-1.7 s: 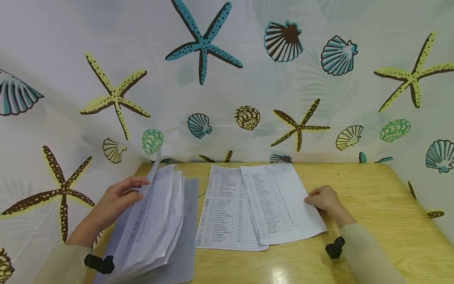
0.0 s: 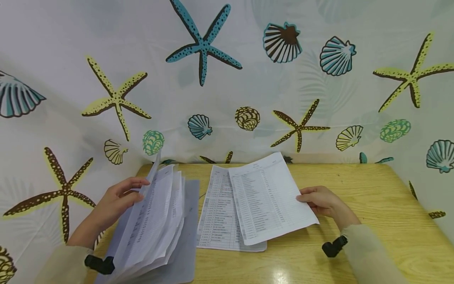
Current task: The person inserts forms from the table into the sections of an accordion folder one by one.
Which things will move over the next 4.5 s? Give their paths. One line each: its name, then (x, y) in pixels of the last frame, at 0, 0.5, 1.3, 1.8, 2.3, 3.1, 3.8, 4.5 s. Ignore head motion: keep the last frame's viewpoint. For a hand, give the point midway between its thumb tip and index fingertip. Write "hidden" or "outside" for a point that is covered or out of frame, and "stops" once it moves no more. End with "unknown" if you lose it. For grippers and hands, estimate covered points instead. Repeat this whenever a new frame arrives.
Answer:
white printed form: (271, 196) (258, 196) (237, 202) (229, 207) (220, 212) (204, 212) (191, 215) (185, 219)
right hand: (277, 190) (266, 190) (248, 192) (241, 193) (232, 197) (219, 200) (207, 207) (202, 208)

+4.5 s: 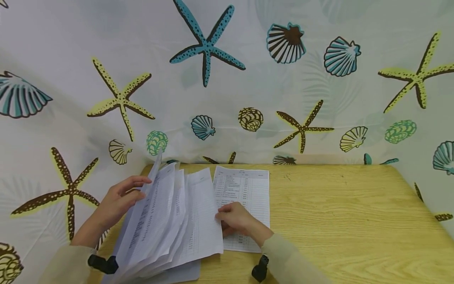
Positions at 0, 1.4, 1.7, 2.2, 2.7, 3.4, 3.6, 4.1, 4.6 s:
white printed form: (188, 219) (182, 223) (181, 222) (179, 223) hidden hidden hidden hidden hidden
right hand: (205, 208) (188, 217) (186, 218) (181, 217) (182, 217) (211, 199) (221, 195) (241, 189) (252, 187)

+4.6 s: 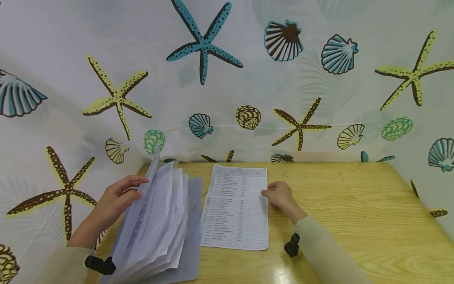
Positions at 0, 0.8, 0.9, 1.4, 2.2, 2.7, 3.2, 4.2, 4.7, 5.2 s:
white printed form: (236, 205) (239, 207) (240, 210) (242, 214) (240, 208) (231, 211) (227, 212) (227, 216) (219, 218) (206, 215)
right hand: (250, 185) (249, 191) (249, 192) (250, 191) (248, 186) (240, 186) (237, 185) (235, 183) (228, 185) (223, 189)

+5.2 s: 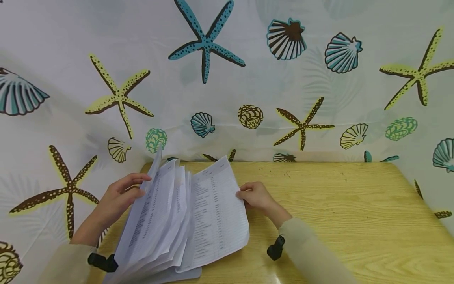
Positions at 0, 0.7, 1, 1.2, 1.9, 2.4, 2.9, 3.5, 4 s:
white printed form: (208, 215) (199, 216) (195, 217) (193, 219) (193, 221) (187, 222) (183, 223) (181, 225) (179, 224)
right hand: (224, 189) (218, 192) (216, 194) (213, 195) (214, 200) (206, 201) (199, 202) (193, 205) (187, 207)

